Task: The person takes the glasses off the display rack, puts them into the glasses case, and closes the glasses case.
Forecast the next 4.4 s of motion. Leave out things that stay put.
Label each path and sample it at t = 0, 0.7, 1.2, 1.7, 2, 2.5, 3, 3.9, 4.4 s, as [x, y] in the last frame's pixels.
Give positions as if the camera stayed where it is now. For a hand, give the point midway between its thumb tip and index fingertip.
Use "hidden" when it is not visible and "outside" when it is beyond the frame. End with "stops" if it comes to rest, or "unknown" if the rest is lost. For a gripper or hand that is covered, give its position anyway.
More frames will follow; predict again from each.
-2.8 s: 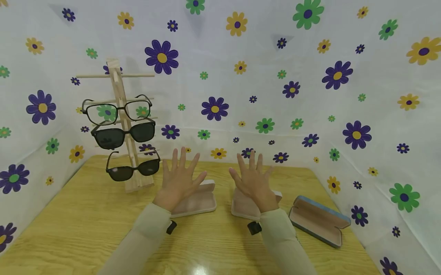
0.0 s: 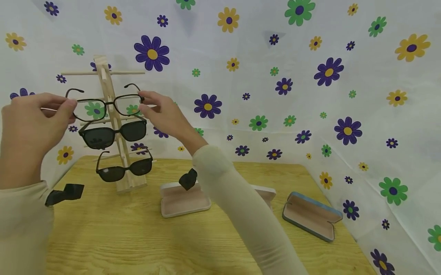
black-framed clear eyeglasses: [108, 105] [120, 115] [139, 124] [162, 140] [176, 149] [192, 163] [199, 176] [203, 191] [203, 194]
left hand: [77, 103] [85, 109] [107, 121] [137, 138] [153, 145] [169, 151] [178, 162] [185, 176] [185, 180]
right hand: [143, 101] [158, 107] [173, 117] [194, 130] [205, 138] [218, 152] [223, 163] [225, 176] [225, 178]

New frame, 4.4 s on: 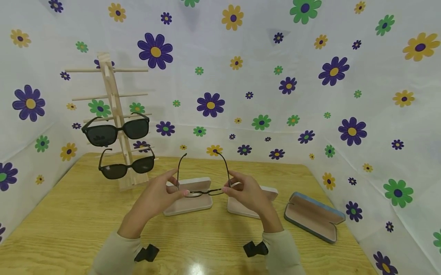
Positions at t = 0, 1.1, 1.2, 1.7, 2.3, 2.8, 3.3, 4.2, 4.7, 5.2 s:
left hand: [186, 178] [184, 179] [185, 180] [184, 180] [185, 181] [186, 183] [188, 185] [189, 189] stops
right hand: [227, 178] [222, 184] [221, 185] stops

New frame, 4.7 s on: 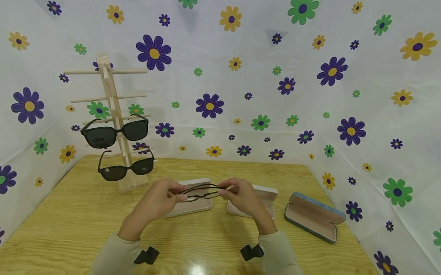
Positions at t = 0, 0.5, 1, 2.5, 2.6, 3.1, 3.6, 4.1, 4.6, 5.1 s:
black-framed clear eyeglasses: [201, 196] [200, 196] [199, 198] [190, 196] [190, 197] [188, 199] stops
left hand: [190, 192] [189, 193] [185, 194] [175, 197] [175, 197] [173, 199] stops
right hand: [220, 188] [219, 189] [220, 190] [211, 189] [211, 189] [209, 192] stops

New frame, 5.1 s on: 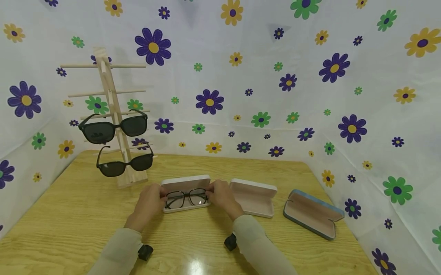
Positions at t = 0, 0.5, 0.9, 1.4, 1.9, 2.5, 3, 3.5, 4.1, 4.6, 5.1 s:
left hand: [171, 196] [167, 194] [165, 180] [170, 177] [172, 180] [172, 184] [172, 188] [172, 190] stops
right hand: [208, 190] [209, 188] [210, 180] [207, 176] [206, 176] [205, 181] [205, 183] [206, 185] stops

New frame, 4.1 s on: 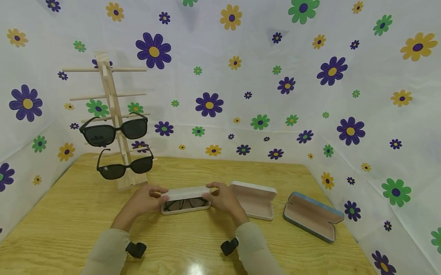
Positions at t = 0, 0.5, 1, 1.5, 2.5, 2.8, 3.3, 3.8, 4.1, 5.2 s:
left hand: [172, 194] [172, 194] [172, 196] [170, 199] [170, 199] [170, 199] [171, 196] [151, 179] [102, 157] [87, 128]
right hand: [206, 188] [206, 189] [206, 190] [208, 192] [208, 193] [208, 193] [208, 190] [202, 168] [190, 150] [147, 125]

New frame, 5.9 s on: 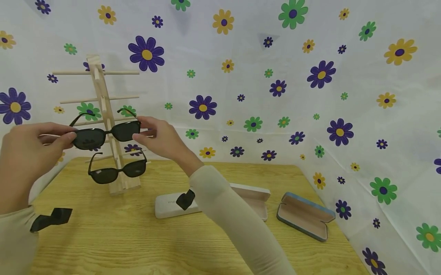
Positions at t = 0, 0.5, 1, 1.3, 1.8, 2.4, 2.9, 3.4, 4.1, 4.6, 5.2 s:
black sunglasses: [108, 134] [113, 138] [121, 145] [127, 151] [140, 161] [162, 172] [175, 179] [184, 186] [190, 193] [190, 195] [191, 197]
left hand: [78, 134] [82, 138] [90, 144] [99, 149] [118, 156] [143, 164] [156, 170] [165, 174] [173, 182] [173, 184] [174, 186]
right hand: [140, 127] [146, 130] [154, 134] [160, 140] [173, 151] [191, 160] [200, 166] [206, 172] [210, 179] [210, 182] [211, 183]

